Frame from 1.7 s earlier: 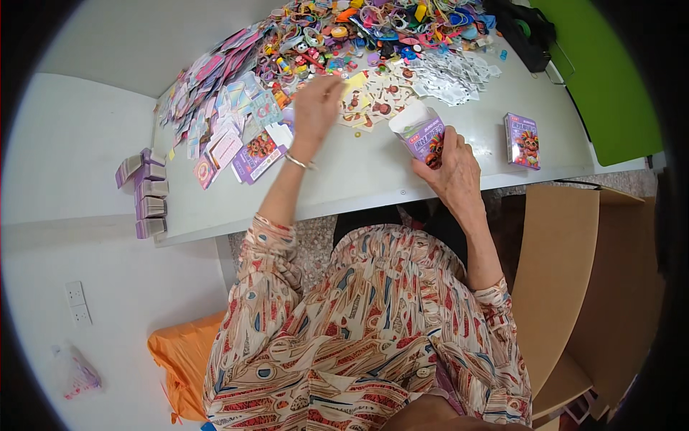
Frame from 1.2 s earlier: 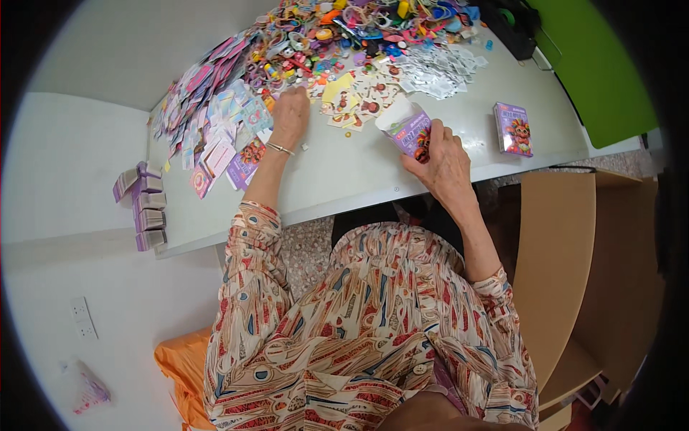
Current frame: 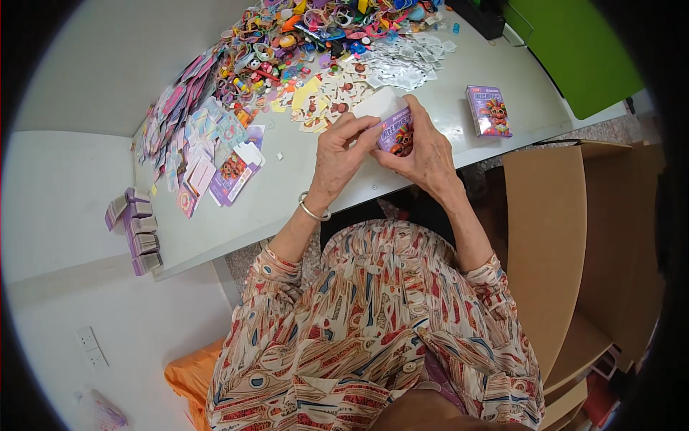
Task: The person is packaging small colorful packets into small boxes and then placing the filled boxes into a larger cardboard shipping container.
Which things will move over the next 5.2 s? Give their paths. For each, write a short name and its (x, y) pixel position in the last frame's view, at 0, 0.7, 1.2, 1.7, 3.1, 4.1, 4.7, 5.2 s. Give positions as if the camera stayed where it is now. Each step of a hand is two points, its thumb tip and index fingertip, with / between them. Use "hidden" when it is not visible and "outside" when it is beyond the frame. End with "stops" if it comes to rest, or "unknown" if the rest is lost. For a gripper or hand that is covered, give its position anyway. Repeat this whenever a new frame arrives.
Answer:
purple cartoon box: (395, 129) (396, 135) (393, 143) (390, 148) (482, 100) (502, 104) stops
left hand: (378, 133)/(379, 122) (379, 141)/(381, 122) (381, 134)/(383, 121) (380, 134)/(381, 124) (384, 157)/(378, 132) (233, 144)/(215, 136) (251, 185)/(227, 155) (231, 164)/(219, 153)
right hand: (379, 150)/(410, 100) (382, 151)/(401, 109) (383, 160)/(404, 106) (380, 168)/(397, 113) (469, 103)/(506, 78) (414, 125)/(438, 78) (376, 178)/(381, 138) (351, 180)/(359, 141)

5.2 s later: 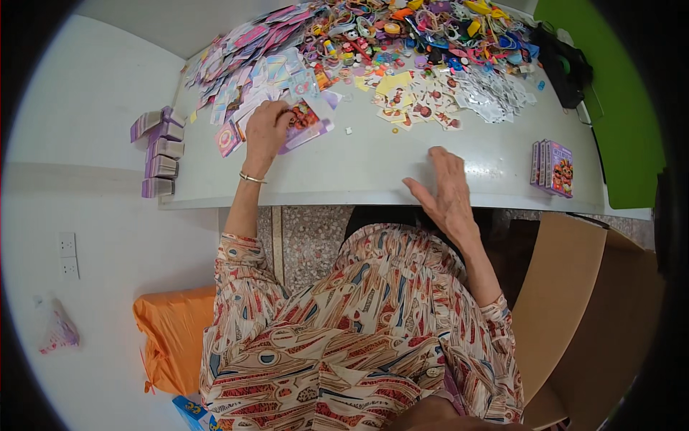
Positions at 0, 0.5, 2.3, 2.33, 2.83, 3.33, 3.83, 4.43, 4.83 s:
purple cartoon box: (303, 121) (445, 144) (453, 179) (454, 178) (453, 182) (453, 183) (447, 189) (453, 193) (457, 172)
left hand: (295, 118)/(287, 102) (426, 143)/(427, 148) (435, 185)/(451, 147) (438, 183)/(454, 141) (439, 156)/(443, 151) (434, 157)/(439, 151) (428, 159)/(432, 151) (432, 180)/(444, 158) (421, 152)/(429, 145)
right hand: (413, 180)/(435, 148) (410, 162)/(451, 136) (432, 196)/(437, 165) (433, 194)/(438, 163) (432, 200)/(439, 168) (432, 202)/(438, 169) (429, 211)/(434, 172) (433, 207)/(436, 174) (464, 217)/(481, 147)

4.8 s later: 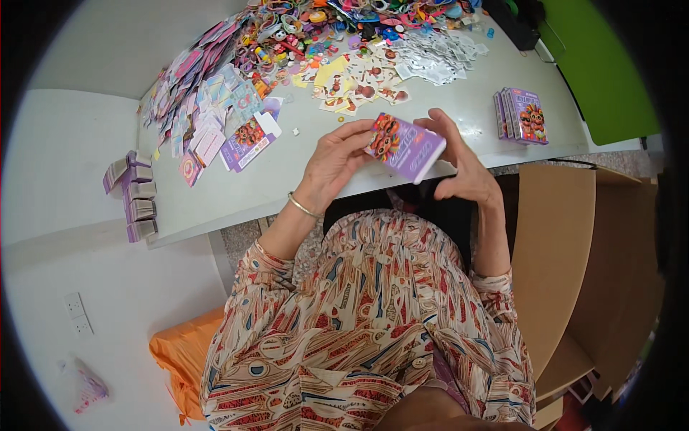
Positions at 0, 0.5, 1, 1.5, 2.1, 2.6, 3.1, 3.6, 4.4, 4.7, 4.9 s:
purple cartoon box: (406, 148) (428, 141) (420, 121) (436, 121) (451, 121) (457, 122) (456, 122) (456, 121) (429, 115) (418, 118) (412, 120)
left hand: (369, 135)/(377, 125) (396, 140)/(409, 135) (370, 100)/(355, 84) (354, 72)/(351, 67) (405, 74)/(398, 61) (435, 48)/(427, 39) (426, 39)/(425, 38) (425, 44)/(424, 37) (298, 68)/(290, 62) (254, 108)/(243, 91) (233, 76)/(224, 80)
right hand: (426, 192)/(431, 113) (401, 167)/(424, 124) (414, 148)/(439, 104) (435, 148)/(460, 107) (451, 149)/(476, 115) (454, 152)/(481, 120) unknown

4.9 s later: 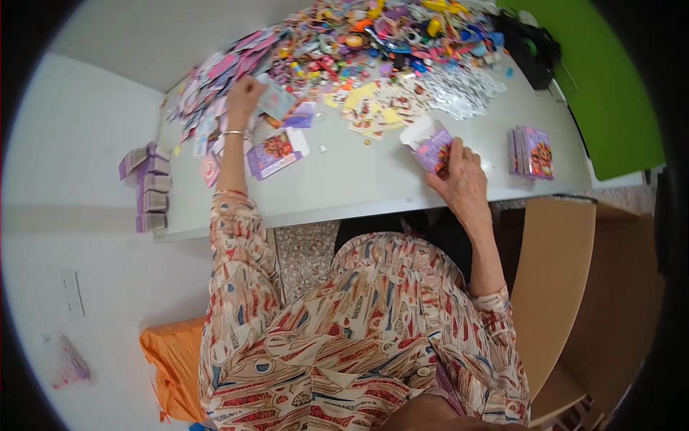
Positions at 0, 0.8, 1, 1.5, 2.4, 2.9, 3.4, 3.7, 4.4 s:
purple cartoon box: (433, 150) (435, 152) (442, 151) (451, 143) (436, 154) (427, 143) (426, 138) (425, 139) (431, 140)
light blue picture card: (276, 100) (421, 123) (413, 110) (466, 128) hidden hidden hidden hidden hidden
pale hair tie with yellow charm: hidden hidden hidden hidden (362, 40) (357, 40) (361, 42) (359, 45) (365, 65)
left hand: (266, 86)/(257, 88) (401, 108)/(393, 110) (389, 101)/(382, 103) (428, 136)/(429, 129) (427, 140)/(427, 136) (358, 41)/(351, 39) (352, 50)/(352, 46) (357, 49)/(350, 41) (367, 72)/(372, 63)
right hand: (432, 175)/(454, 147) (431, 180)/(455, 151) (433, 175)/(460, 150) (431, 158)/(474, 132) (428, 175)/(453, 143) (424, 169)/(448, 145) (424, 167)/(447, 144) (422, 168)/(446, 144) (426, 169)/(452, 147)

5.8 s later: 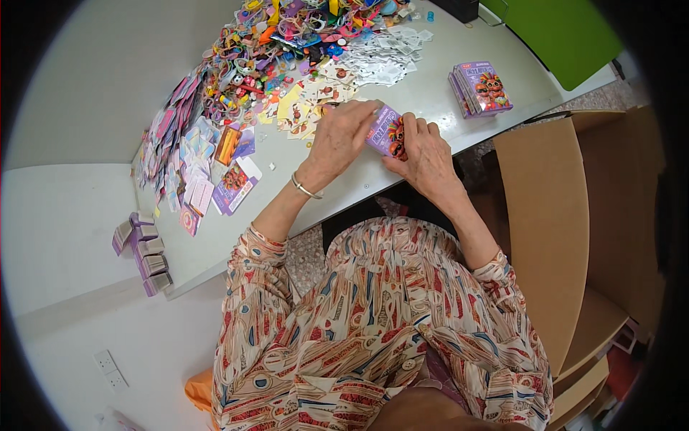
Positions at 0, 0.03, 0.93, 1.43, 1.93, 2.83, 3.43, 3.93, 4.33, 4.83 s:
purple cartoon box: (388, 133) (386, 133) (412, 127) (405, 133) (422, 120) (414, 121) (406, 124) stops
pale hair tie with yellow charm: hidden hidden (371, 119) (381, 107) hidden hidden hidden hidden hidden hidden
left hand: (368, 115)/(370, 104) (367, 113)/(369, 102) (363, 117)/(377, 114) (381, 116)/(384, 107) (322, 90)/(328, 84) (303, 95)/(303, 90) (259, 106)/(258, 102) (278, 120)/(277, 116) (266, 128)/(265, 122) (276, 161)/(276, 154)
right hand: (391, 162)/(406, 123) (391, 162)/(407, 124) (412, 156)/(432, 111) (405, 162)/(424, 118) (406, 145)/(436, 114) (405, 148)/(434, 110) (403, 150)/(428, 111) stops

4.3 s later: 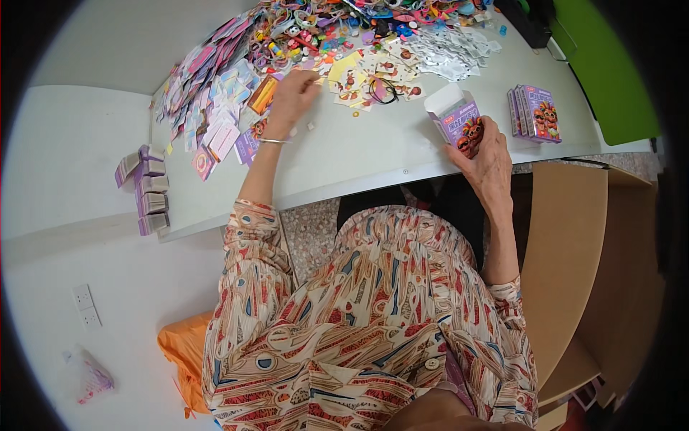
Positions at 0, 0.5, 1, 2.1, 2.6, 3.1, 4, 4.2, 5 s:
purple cartoon box: (460, 124) (461, 125) (461, 124) (458, 123) (451, 125) (447, 128) (435, 131) (431, 131) (419, 132)
left hand: (314, 86)/(314, 79) (316, 121)/(317, 114) (319, 97)/(317, 91) (310, 97)/(308, 88) (313, 98)/(305, 93) (314, 101)/(303, 98) (310, 107)/(306, 97) stops
right hand: (450, 148)/(483, 116) (451, 146)/(484, 116) (451, 147)/(484, 117) (451, 148)/(480, 117) (448, 151)/(475, 119) (442, 155)/(471, 121) (432, 158)/(458, 123) (430, 159)/(455, 123) (420, 162)/(443, 124)

